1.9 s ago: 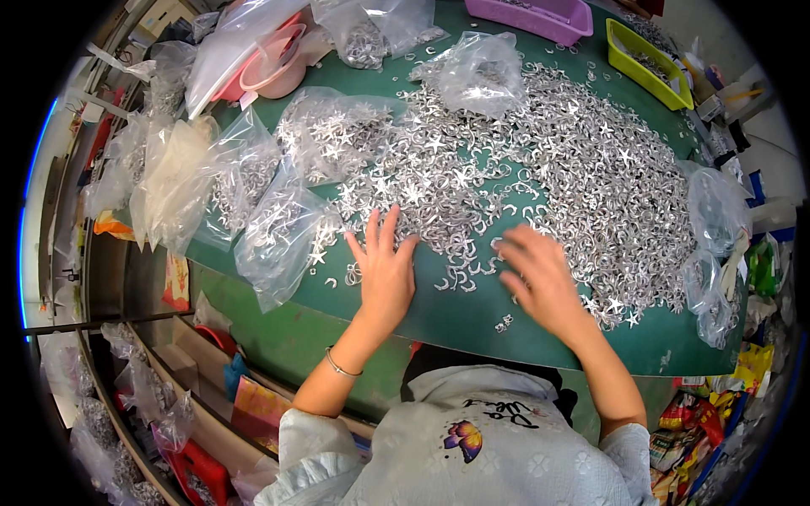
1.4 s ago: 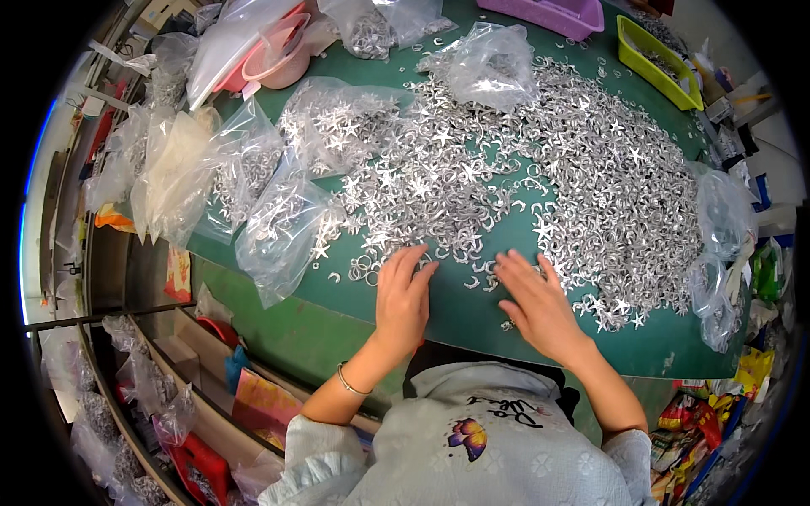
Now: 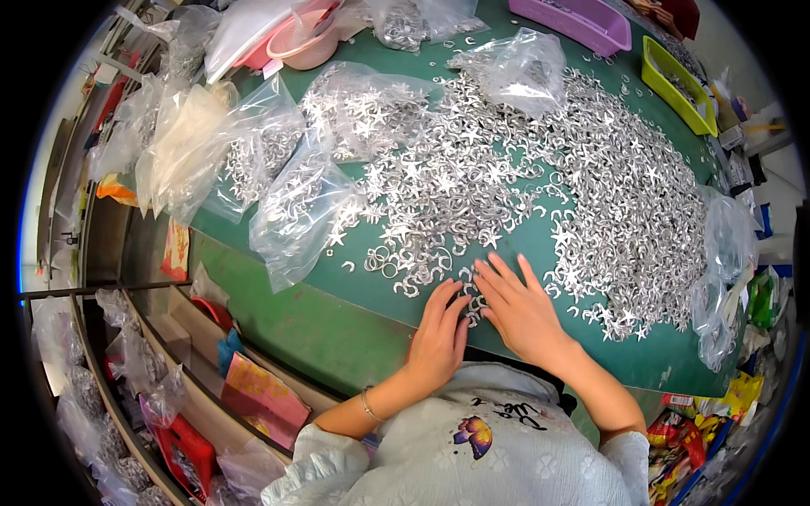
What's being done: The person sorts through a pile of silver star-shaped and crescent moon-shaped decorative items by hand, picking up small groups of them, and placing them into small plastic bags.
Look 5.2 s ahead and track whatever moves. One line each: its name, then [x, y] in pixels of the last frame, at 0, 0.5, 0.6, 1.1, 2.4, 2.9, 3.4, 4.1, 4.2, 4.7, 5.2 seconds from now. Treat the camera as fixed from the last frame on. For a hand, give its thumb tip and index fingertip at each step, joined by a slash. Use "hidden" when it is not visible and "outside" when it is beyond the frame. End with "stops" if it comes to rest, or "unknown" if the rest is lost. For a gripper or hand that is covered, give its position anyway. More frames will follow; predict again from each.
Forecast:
small bunch of silver crescent pieces: [472, 299] [481, 299] [484, 303] [489, 296] [479, 303] [491, 300] stops
left hand: [465, 321]/[468, 295] [459, 303]/[472, 275] [466, 314]/[480, 287] [477, 324]/[491, 296] [449, 245]/[459, 216] [483, 299]/[490, 261] [486, 315]/[503, 290] [469, 303]/[498, 274] [467, 301]/[495, 269] [467, 314]/[473, 291] [469, 270]/[494, 239]
right hand: [483, 311]/[477, 276] [498, 294]/[498, 255] [494, 291]/[490, 253] [491, 245]/[482, 212] [506, 263]/[510, 225] [500, 230]/[499, 199] [516, 275]/[511, 244] [513, 294]/[510, 257] [517, 278]/[517, 239] [507, 309]/[506, 266] [502, 233]/[497, 198]

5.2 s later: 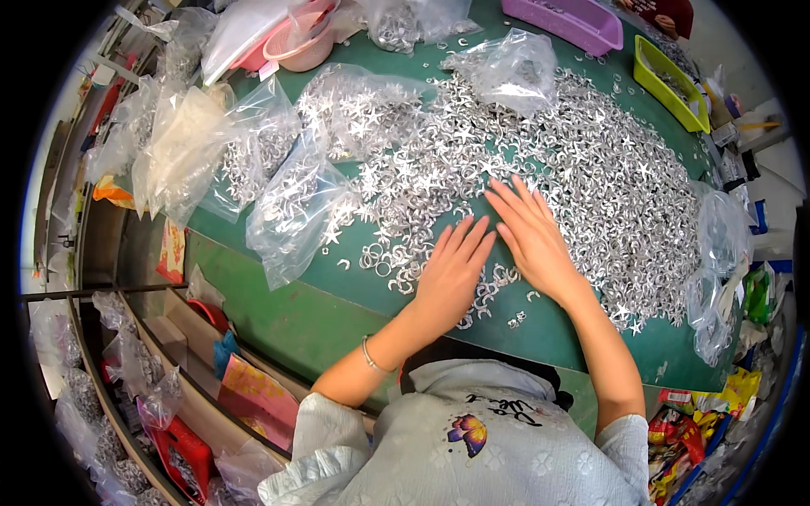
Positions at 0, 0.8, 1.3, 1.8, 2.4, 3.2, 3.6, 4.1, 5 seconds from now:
small bunch of silver crescent pieces: [486, 293] [478, 289] [485, 292] [478, 284] [465, 294] [463, 355] [470, 355] [466, 359] [425, 358]
left hand: [463, 268]/[487, 236] [474, 202]/[492, 170] [465, 270]/[500, 245] [453, 334]/[474, 323] [435, 302]/[486, 336] [463, 322]/[487, 334] [469, 323]/[499, 334] [467, 337]/[487, 346] [429, 334]/[441, 348]
right hand: [496, 230]/[490, 197] [512, 204]/[512, 176] [518, 259]/[508, 232] [486, 298]/[497, 247] [455, 328]/[453, 281] [479, 374]/[480, 341] [502, 357]/[500, 344] [478, 373]/[489, 365] [528, 330]/[534, 325]

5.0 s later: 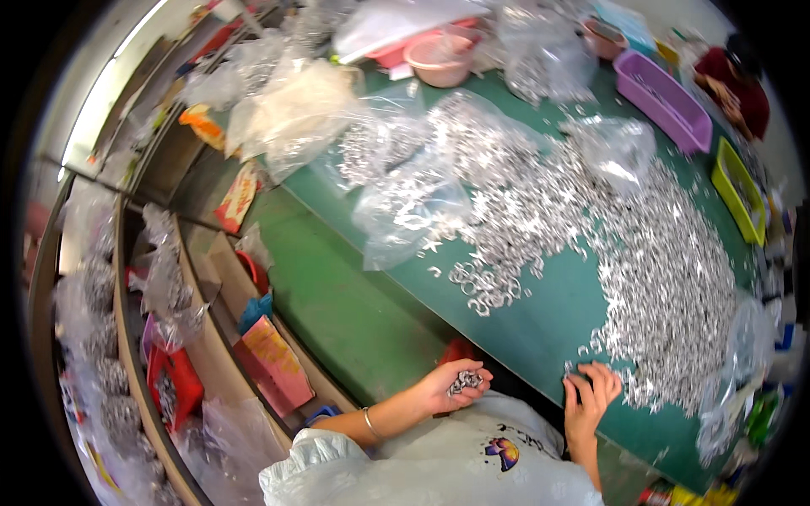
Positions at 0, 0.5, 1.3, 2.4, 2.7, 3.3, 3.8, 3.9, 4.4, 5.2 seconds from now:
small bunch of silver crescent pieces: [466, 381] [332, 224] [346, 161] hidden hidden hidden hidden hidden hidden hidden
handful of mixed silver stars and crescents: hidden hidden hidden hidden [645, 353] [646, 365] [645, 358] [644, 358] [641, 352] [630, 331]
left hand: [478, 360]/[485, 375] [319, 205]/[326, 185] [329, 154]/[333, 146] [546, 247]/[566, 211] [622, 338]/[655, 307] [638, 351]/[669, 336] [639, 350]/[665, 332] [637, 346]/[662, 330] [634, 343]/[661, 330] [615, 318]/[639, 311]
right hand: [565, 382]/[572, 378] [575, 377]/[578, 372] [583, 375]/[583, 371] [608, 381]/[633, 369] [635, 377]/[674, 372] [605, 383]/[661, 365] [599, 375]/[654, 353] [598, 374]/[651, 350] [597, 374]/[655, 352] [603, 328]/[643, 323]

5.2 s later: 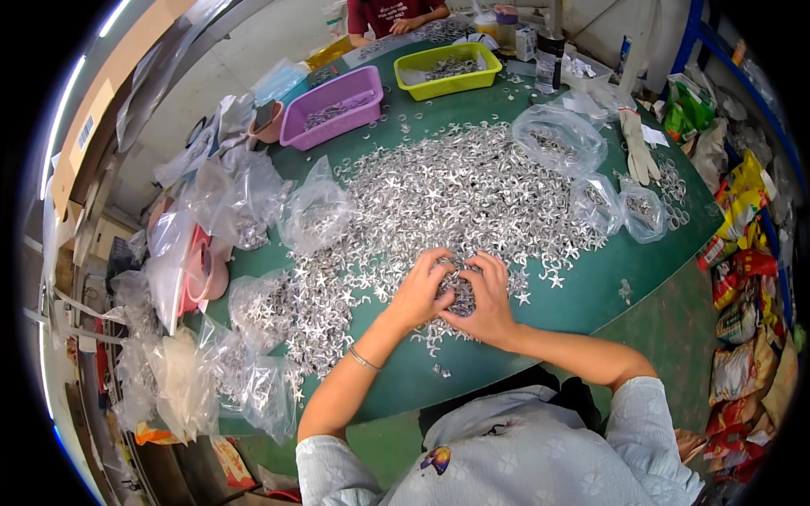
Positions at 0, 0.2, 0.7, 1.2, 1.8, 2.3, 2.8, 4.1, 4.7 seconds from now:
handful of mixed silver stars and crescents: [458, 290] [445, 287] [390, 290] [367, 291] [354, 290] hidden hidden hidden hidden
left hand: [447, 291]/[451, 268] [434, 288]/[435, 270] [387, 286]/[383, 271] [362, 292]/[357, 278] [342, 297]/[336, 282] [388, 296]/[367, 264] [356, 319]/[356, 301] [377, 335]/[370, 310] [381, 325]/[381, 320]
right hand: [443, 310]/[459, 272] [432, 310]/[445, 275] [408, 295]/[408, 283] [380, 292]/[377, 286] [364, 273]/[360, 262] [388, 289]/[369, 258] [458, 278]/[442, 274] [500, 288]/[486, 277] [485, 313]/[474, 307]

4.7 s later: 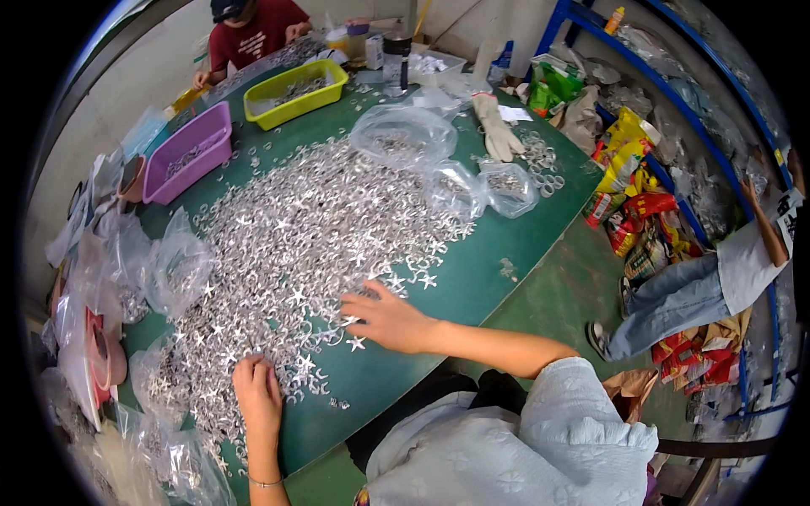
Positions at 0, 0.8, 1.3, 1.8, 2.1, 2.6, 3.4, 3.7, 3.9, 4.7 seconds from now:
left hand: [270, 372]/[268, 367] [368, 394]/[359, 375] [378, 375]/[372, 353] [384, 388]/[382, 368] [389, 389]/[382, 368] [398, 393]/[393, 373] [402, 394]/[398, 373] [405, 392]/[398, 368] [406, 390]/[397, 364] [395, 394]/[392, 378]
right hand: [368, 333]/[354, 331] [389, 316]/[374, 309] [391, 329]/[379, 319] [382, 330]/[371, 316] [401, 366]/[392, 350] [399, 342]/[394, 334] [409, 350]/[402, 342] [416, 348]/[408, 333] [413, 336]/[408, 316] [400, 365]/[397, 355]

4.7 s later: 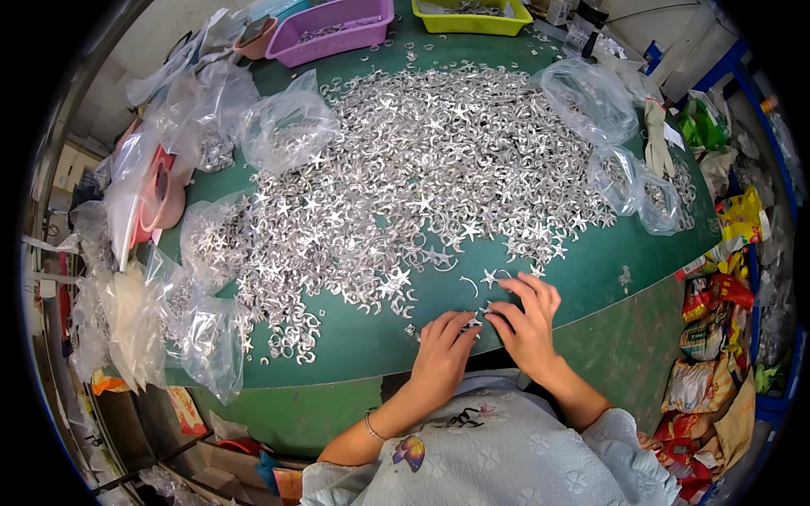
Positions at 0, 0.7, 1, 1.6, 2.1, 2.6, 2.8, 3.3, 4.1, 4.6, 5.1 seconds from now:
small bunch of silver stars: [475, 323] [472, 326] [470, 327] [475, 322] [457, 333] [462, 359] [464, 367] [481, 375] [479, 370] [490, 369] [484, 363]
left hand: [469, 345]/[477, 328] [480, 347]/[485, 318] [479, 345]/[482, 320] [480, 346]/[482, 321] [470, 380]/[486, 374] [451, 349]/[475, 348] [458, 347]/[477, 349] [487, 358]/[498, 367] [483, 356]/[499, 358] [496, 349]/[516, 354] [483, 335]/[514, 342]
right hand: [490, 319]/[493, 308] [492, 316]/[494, 296] [499, 287]/[504, 276] [492, 317]/[491, 306] [471, 343]/[462, 324] [469, 380]/[454, 366] [458, 352]/[447, 343] [523, 303]/[534, 274] [419, 293]/[425, 242] [508, 273]/[508, 261] [500, 287]/[495, 257]

